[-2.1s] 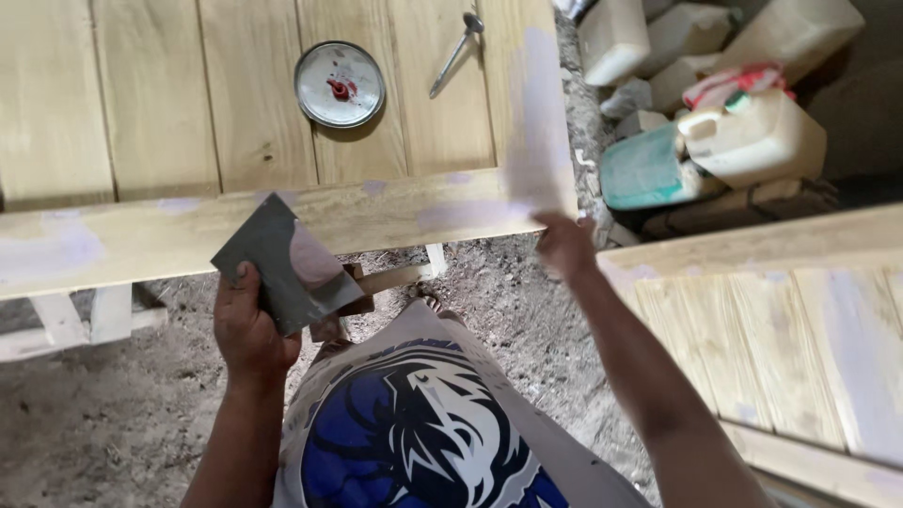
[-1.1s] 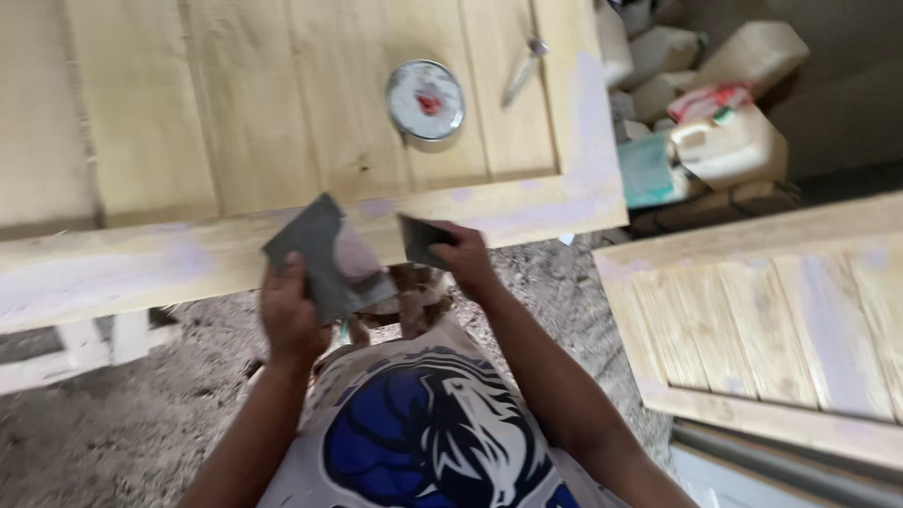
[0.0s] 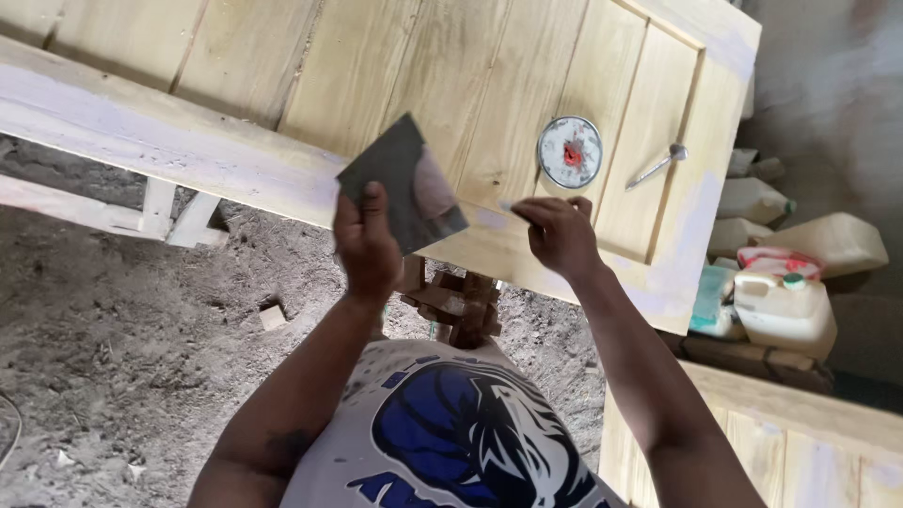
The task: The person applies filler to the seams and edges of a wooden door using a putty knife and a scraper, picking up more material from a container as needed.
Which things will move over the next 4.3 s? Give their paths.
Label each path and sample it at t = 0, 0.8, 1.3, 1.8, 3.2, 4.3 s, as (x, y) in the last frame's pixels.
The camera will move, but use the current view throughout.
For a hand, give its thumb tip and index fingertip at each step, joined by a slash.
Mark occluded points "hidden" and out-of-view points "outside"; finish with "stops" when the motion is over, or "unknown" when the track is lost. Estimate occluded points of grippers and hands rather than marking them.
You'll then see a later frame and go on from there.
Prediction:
wide metal scraper with pink filler: (404, 186) (374, 336) (385, 405) (356, 310) (205, 442) (103, 386)
small metal putty knife: (519, 210) (502, 172) (513, 193) (453, 295) (440, 225) (439, 228)
left hand: (371, 189)/(383, 178) (376, 349)/(346, 342) (359, 428)/(355, 406) (325, 342)/(336, 331) (176, 481)/(170, 461) (60, 421)/(64, 402)
right hand: (534, 224)/(515, 209) (522, 172)/(496, 175) (523, 195)/(502, 198) (463, 302)/(436, 287) (448, 226)/(428, 242) (445, 245)/(428, 249)

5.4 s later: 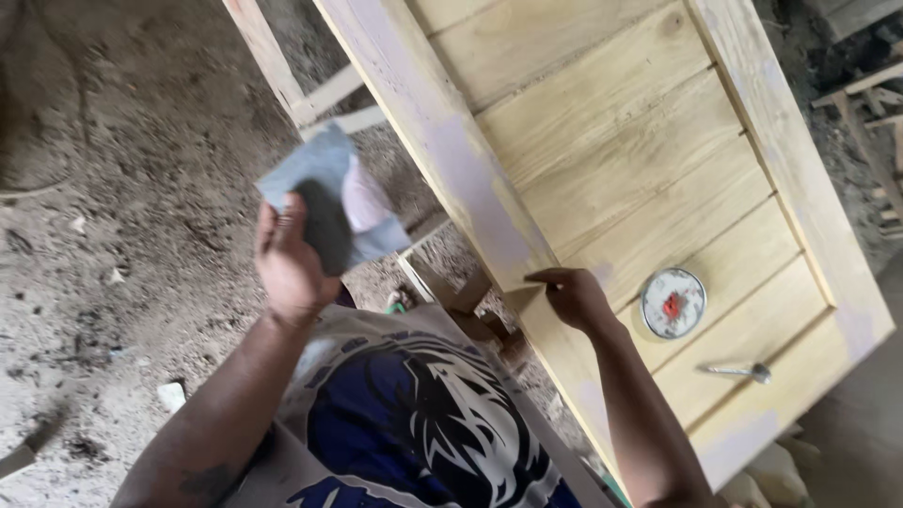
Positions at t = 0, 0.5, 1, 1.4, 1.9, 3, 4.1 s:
wide metal scraper with pink filler: (332, 199) (346, 93) outside outside (96, 10) outside outside
small metal putty knife: (540, 279) (442, 166) outside (391, 16) (438, 105) (445, 139) outside
left hand: (294, 191)/(305, 189) (307, 95)/(323, 83) outside outside (40, 13)/(60, 7) outside outside
right hand: (551, 282)/(527, 273) (445, 179)/(437, 142) outside (411, 10)/(385, 15) (432, 123)/(422, 118) (458, 145)/(432, 149) (394, 13)/outside

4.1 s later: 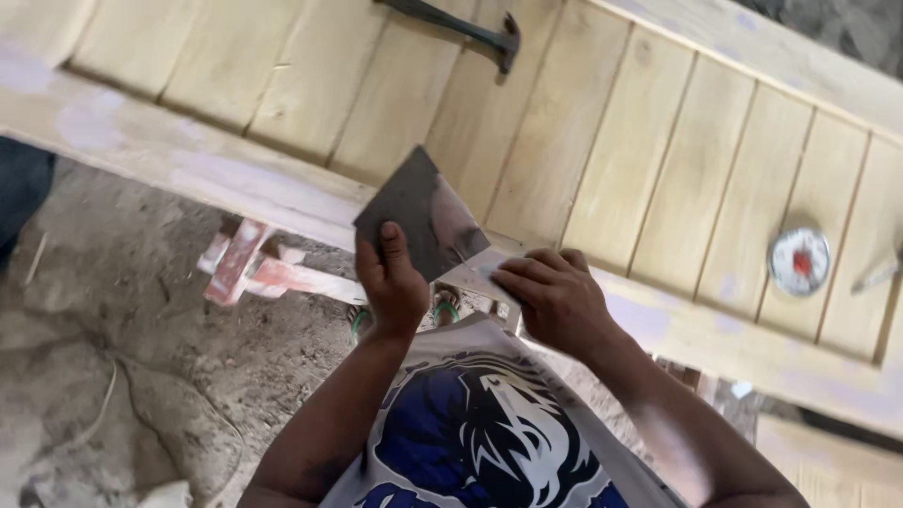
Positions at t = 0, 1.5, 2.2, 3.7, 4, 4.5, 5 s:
wide metal scraper with pink filler: (420, 217) (236, 242) (230, 259) (306, 269) (308, 215) (234, 194) (150, 195)
small metal putty knife: (492, 274) (455, 232) (458, 238) (467, 188) (372, 238) (285, 234) (379, 214)
left hand: (391, 227)/(397, 211) (189, 247)/(207, 229) (187, 260)/(202, 240) (264, 278)/(259, 270) (263, 222)/(274, 206) (207, 190)/(230, 184) (107, 203)/(132, 202)
right hand: (521, 289)/(496, 268) (459, 247)/(447, 221) (455, 257)/(446, 225) (477, 189)/(457, 168) (387, 257)/(363, 231) (283, 259)/(262, 248) (378, 237)/(372, 211)

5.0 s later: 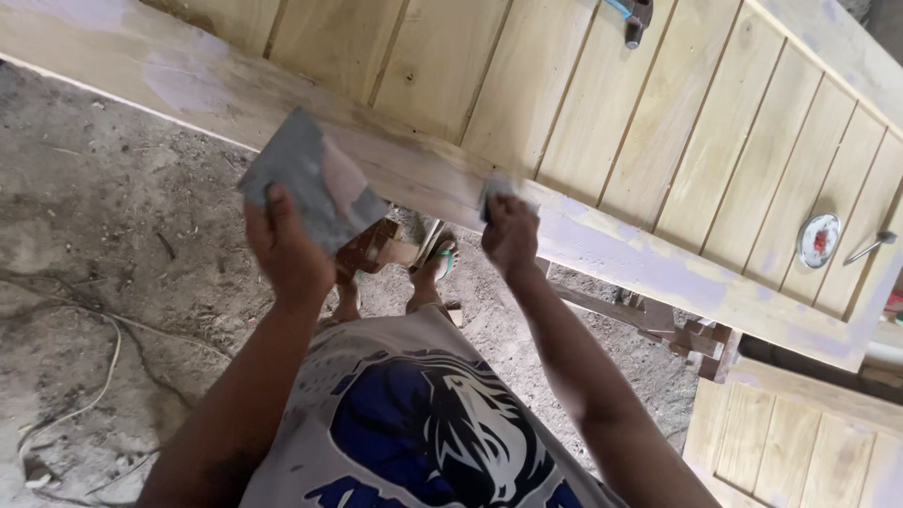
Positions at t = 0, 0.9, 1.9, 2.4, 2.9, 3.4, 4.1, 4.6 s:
wide metal scraper with pink filler: (310, 181) (265, 232) (397, 334) (465, 269) (401, 257) (466, 253) (423, 225) (234, 245)
small metal putty knife: (498, 196) (488, 197) (585, 223) (554, 237) (566, 182) (607, 244) (502, 259) (406, 165)
left hand: (273, 191)/(284, 187) (223, 242)/(231, 224) (370, 360)/(364, 337) (444, 293)/(444, 280) (367, 267)/(364, 238) (438, 259)/(436, 236) (406, 250)/(406, 237) (216, 278)/(209, 253)
right hand: (495, 220)/(490, 192) (497, 218)/(476, 194) (588, 241)/(567, 240) (559, 269)/(545, 241) (577, 207)/(540, 206) (622, 261)/(595, 242) (524, 263)/(502, 264) (427, 155)/(394, 167)

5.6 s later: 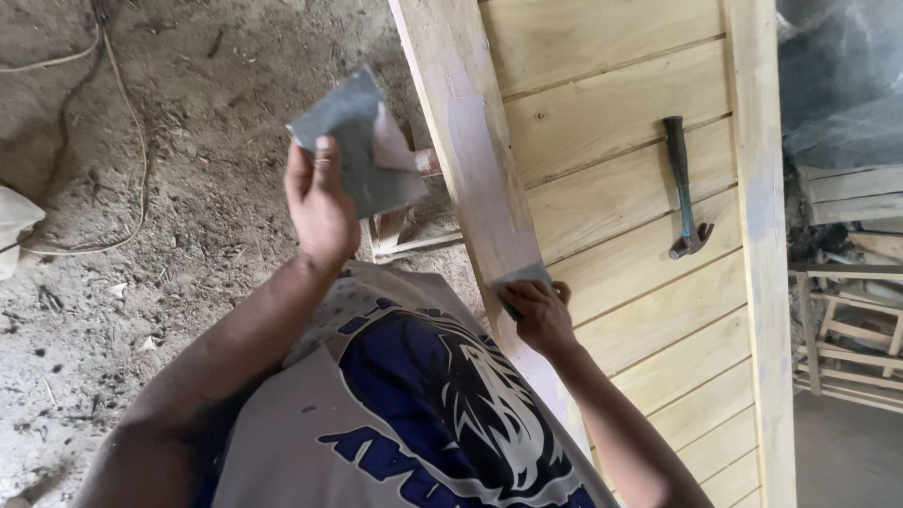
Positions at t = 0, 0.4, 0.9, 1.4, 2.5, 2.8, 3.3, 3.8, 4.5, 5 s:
wide metal scraper with pink filler: (358, 144) (405, 152) (285, 146) (444, 223) (365, 4) outside outside outside outside (283, 34)
small metal putty knife: (521, 286) (487, 115) (482, 180) (522, 300) (512, 188) (496, 176) (485, 176) (487, 151) (523, 274) (490, 143)
left hand: (325, 144)/(333, 125) (373, 144)/(383, 135) (242, 144)/(257, 130) (414, 211)/(423, 194) outside outside outside outside outside outside
right hand: (517, 303)/(502, 293) (505, 131)/(482, 109) (483, 199)/(464, 189) (530, 307)/(517, 285) (507, 211)/(510, 183) (472, 186)/(494, 161) (456, 188)/(478, 157) (484, 175)/(470, 137) (508, 306)/(492, 278) (488, 165)/(461, 145)

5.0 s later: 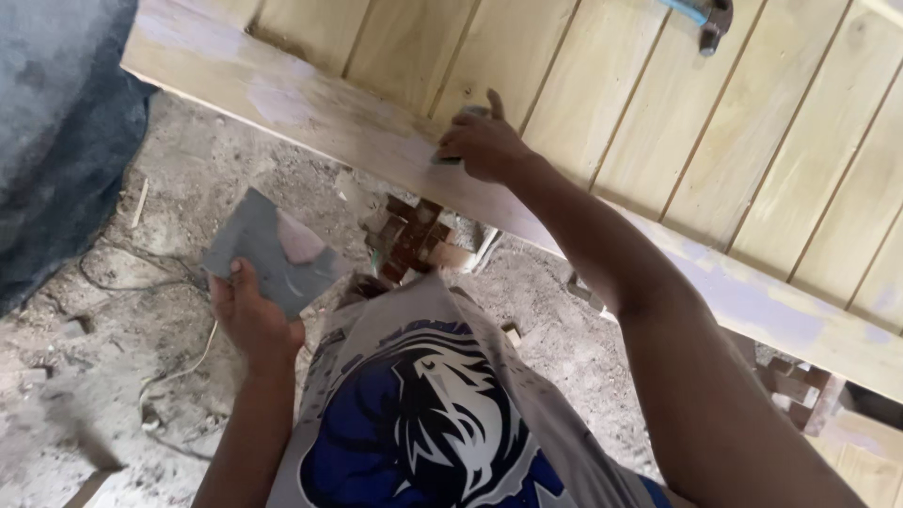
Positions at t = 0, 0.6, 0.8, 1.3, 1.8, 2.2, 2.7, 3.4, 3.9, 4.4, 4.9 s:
wide metal scraper with pink filler: (272, 254) (257, 239) (287, 213) (67, 187) (37, 200) (90, 158) (73, 104) (98, 216) (94, 215) (87, 228) (116, 209)
small metal putty knife: (457, 138) (654, 255) (577, 231) (250, 239) (207, 248) (129, 196) (376, 124) (393, 119) (379, 116) (382, 163) (392, 136)
left hand: (234, 259)/(231, 240) (215, 244)/(221, 224) (241, 216)/(251, 196) (5, 192)/(23, 161) outside (47, 147)/(73, 138) (36, 119)/(53, 108) (62, 220)/(70, 207) (60, 217)/(68, 207) (57, 238)/(54, 222) (84, 215)/(93, 203)
right hand: (472, 155)/(440, 162) (660, 282)/(624, 279) (566, 241)/(553, 242) (275, 239)/(237, 214) (171, 203)/(192, 182) (152, 236)/(109, 205) (374, 123)/(368, 118) (395, 142)/(388, 113) (379, 134)/(372, 117) (389, 187)/(376, 159) (405, 140)/(384, 140)

